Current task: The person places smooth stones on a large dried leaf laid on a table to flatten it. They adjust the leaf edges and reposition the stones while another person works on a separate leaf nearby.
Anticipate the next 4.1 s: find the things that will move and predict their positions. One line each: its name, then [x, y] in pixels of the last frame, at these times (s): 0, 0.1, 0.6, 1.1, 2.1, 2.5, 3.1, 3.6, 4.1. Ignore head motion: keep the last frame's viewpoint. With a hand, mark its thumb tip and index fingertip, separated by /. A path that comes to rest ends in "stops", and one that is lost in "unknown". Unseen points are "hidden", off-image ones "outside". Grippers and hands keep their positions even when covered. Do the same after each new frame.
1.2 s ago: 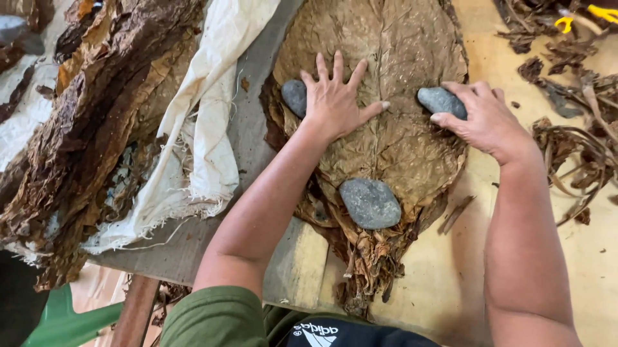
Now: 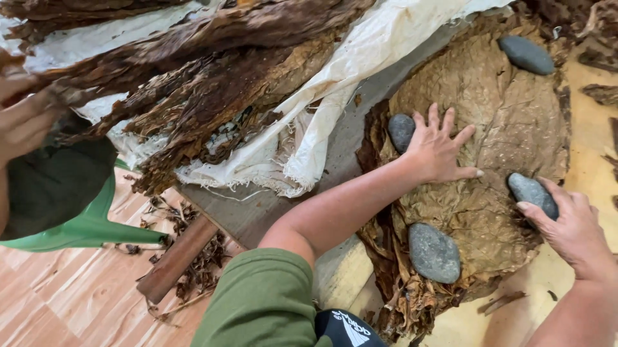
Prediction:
long folded dried tobacco leaf: hidden hidden hidden hidden [305, 14] [313, 11] [308, 72] [452, 107] [461, 73]
left hand: [485, 173]/[475, 123] [484, 173]/[475, 124] [492, 170]/[482, 116] [364, 64]/[366, 64] [270, 10]/[275, 3] outside [299, 95]/[285, 81] [434, 106]/[414, 95] [508, 127]/[507, 126]
right hand: [523, 202]/[540, 180] [523, 202]/[540, 180] [527, 199]/[543, 176] [525, 202]/[542, 178] [528, 202]/[543, 179] [530, 200]/[546, 177] [529, 203]/[541, 180] [531, 148]/[519, 128] [534, 142]/[551, 127]

